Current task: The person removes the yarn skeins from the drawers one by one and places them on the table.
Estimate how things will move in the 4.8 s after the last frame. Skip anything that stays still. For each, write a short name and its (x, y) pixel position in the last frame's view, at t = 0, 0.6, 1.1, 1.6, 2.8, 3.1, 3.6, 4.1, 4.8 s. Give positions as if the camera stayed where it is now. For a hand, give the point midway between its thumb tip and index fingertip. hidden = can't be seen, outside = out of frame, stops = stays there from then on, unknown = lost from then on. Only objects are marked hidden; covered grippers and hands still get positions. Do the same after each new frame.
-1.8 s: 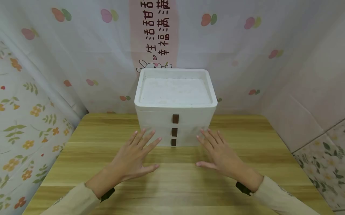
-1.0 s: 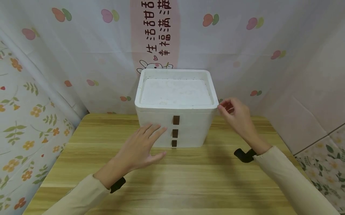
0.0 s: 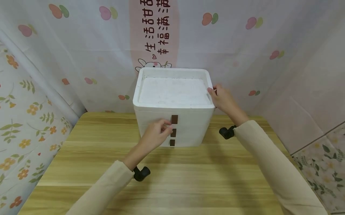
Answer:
white top drawer with brown tab: (174, 118) (175, 119) (174, 119) (175, 120) (174, 129) (174, 131) (174, 135) (174, 140) (174, 147)
left hand: (174, 127) (178, 126) (177, 126) (177, 128) (176, 140) (176, 143) (176, 148) (176, 154) (176, 162)

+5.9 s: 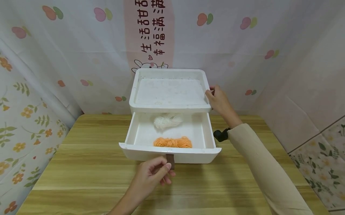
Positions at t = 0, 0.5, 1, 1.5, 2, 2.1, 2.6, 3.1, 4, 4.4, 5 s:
orange yarn skein: (172, 143) (172, 143) (172, 143) (172, 143) (172, 143) (172, 143) (177, 145) (177, 142) (145, 124) (109, 125) (112, 148)
left hand: (173, 169) (175, 171) (175, 172) (178, 167) (175, 141) (177, 142) (178, 144) (177, 142) (149, 121) (114, 121) (116, 144)

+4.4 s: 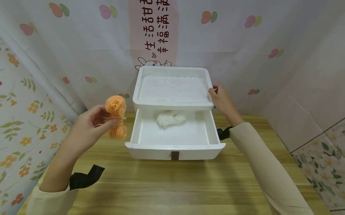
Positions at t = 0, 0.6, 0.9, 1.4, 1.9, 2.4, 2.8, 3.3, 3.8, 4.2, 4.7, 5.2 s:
orange yarn skein: (116, 118) (116, 143) (122, 150) (123, 152) stops
white yarn skein: (171, 119) (171, 119) (171, 119) (171, 119) (171, 119) (171, 119) (171, 119) (171, 119) (171, 119) (171, 119) (178, 119) (183, 126)
left hand: (118, 117) (119, 140) (124, 148) (124, 150) (121, 148) (129, 119) (159, 120) (169, 122) (170, 124) (173, 120) (176, 119) (179, 124)

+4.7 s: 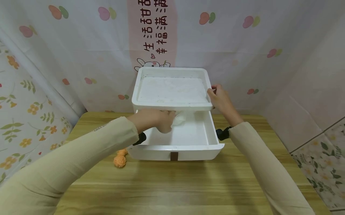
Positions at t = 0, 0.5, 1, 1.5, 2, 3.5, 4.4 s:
white yarn skein: (177, 119) (182, 126) (182, 125) (163, 114) (120, 117) (109, 152) (110, 151)
left hand: (175, 119) (178, 125) (181, 122) (164, 113) (121, 116) (108, 150) (118, 164)

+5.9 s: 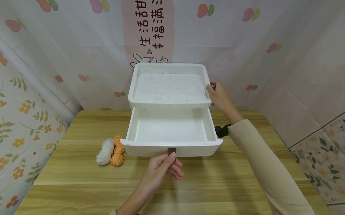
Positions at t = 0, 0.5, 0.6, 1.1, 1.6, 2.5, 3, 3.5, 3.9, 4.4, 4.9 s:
white top drawer with brown tab: (172, 148) (171, 135) (171, 132) (171, 122) (171, 117) (171, 114) stops
left hand: (180, 161) (180, 144) (180, 140) (179, 129) (178, 123) (176, 128) (170, 138) (174, 133) (174, 134) (173, 137) (173, 144)

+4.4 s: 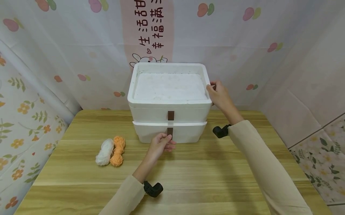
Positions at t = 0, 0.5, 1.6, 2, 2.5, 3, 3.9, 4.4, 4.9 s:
white middle drawer with brown tab: (170, 131) (170, 136) (170, 148) (169, 152) (169, 156) (168, 161) stops
left hand: (173, 138) (173, 144) (173, 159) (172, 164) (173, 169) (172, 174) (175, 174) (178, 184) (166, 152)

